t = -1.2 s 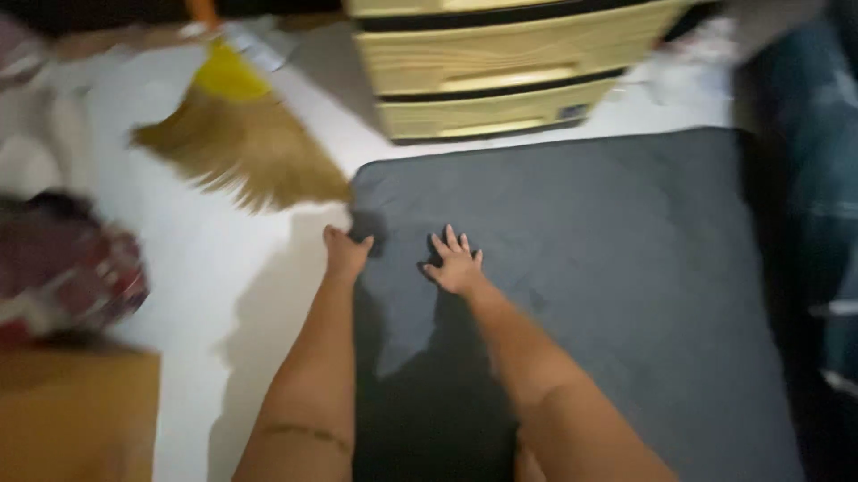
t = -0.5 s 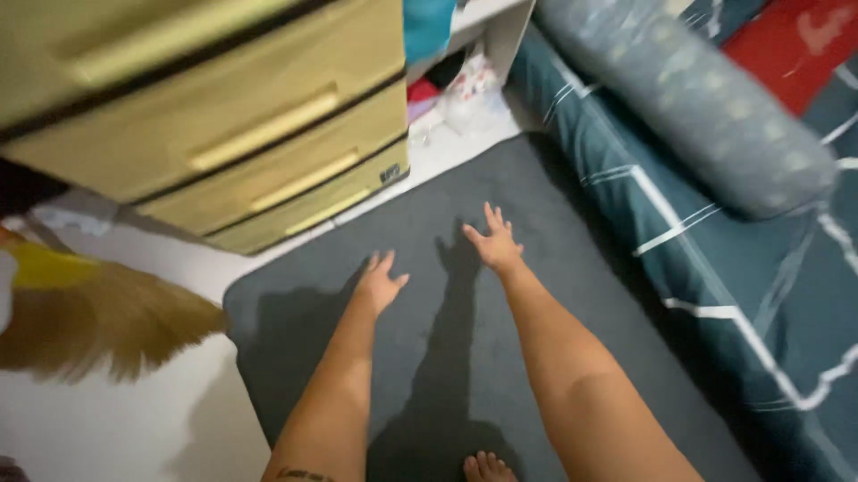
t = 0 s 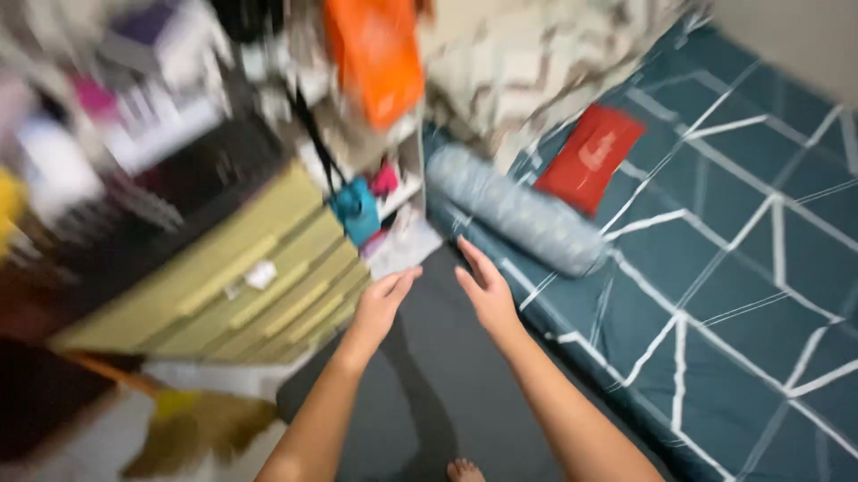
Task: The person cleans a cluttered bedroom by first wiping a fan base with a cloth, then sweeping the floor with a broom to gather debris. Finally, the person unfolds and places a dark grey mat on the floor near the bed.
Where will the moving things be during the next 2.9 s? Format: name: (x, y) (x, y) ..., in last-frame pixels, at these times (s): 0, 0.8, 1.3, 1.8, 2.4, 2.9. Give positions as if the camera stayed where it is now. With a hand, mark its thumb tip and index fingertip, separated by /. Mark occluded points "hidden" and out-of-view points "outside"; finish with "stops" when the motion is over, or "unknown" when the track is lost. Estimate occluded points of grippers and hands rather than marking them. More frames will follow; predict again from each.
left hand: (408, 279)/(416, 273) outside outside unknown
right hand: (458, 275)/(463, 245) outside outside unknown

